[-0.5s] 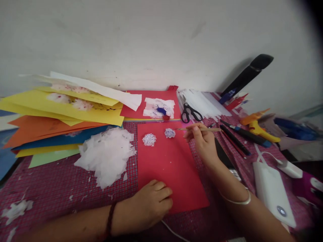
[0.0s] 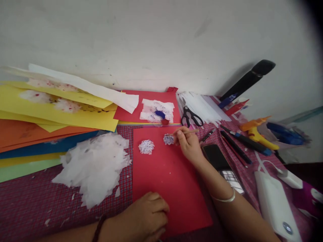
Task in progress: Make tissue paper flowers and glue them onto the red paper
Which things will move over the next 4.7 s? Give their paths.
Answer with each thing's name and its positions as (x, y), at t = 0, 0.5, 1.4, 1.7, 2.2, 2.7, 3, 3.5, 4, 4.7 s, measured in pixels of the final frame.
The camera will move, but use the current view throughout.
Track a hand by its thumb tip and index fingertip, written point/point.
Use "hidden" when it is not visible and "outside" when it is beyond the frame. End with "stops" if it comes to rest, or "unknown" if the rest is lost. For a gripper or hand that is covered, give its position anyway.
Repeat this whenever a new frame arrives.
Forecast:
thin wooden stick: (185, 132) (188, 133) (188, 132) (191, 131) (194, 128) (191, 129) (193, 129) (192, 130) (190, 134) (181, 198)
red paper sheet with two tissue flowers: (169, 177) (169, 177) (169, 177) (169, 177) (169, 177) (169, 177) (169, 177) (169, 177) (169, 177) (164, 170)
left hand: (165, 232)/(164, 232) (167, 230)/(162, 229) (167, 230)/(164, 228) (166, 229)/(163, 229) (164, 228)/(163, 230) (164, 230)/(163, 230) (165, 227)/(166, 226) (157, 204)/(168, 180) (162, 208)/(164, 179) outside/(157, 222)
right hand: (177, 130)/(175, 137) (180, 130)/(176, 138) (180, 128)/(178, 137) (185, 126)/(181, 135) (185, 127)/(184, 137) (185, 127)/(184, 137) (186, 126)/(184, 136) (187, 126)/(184, 136) (180, 132)/(179, 141) (183, 232)/(181, 221)

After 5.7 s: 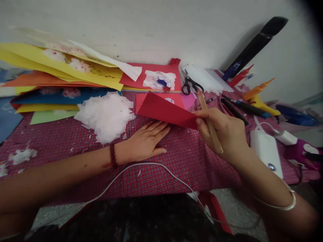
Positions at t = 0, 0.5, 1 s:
thin wooden stick: (209, 122) (202, 132) (183, 154)
red paper sheet with two tissue flowers: (166, 110) (163, 115) (164, 127)
left hand: (166, 151)/(169, 130) (160, 167)/(168, 142) (127, 179)/(136, 179)
right hand: (197, 120)/(191, 118) (193, 131)/(185, 130) (179, 167)/(175, 162)

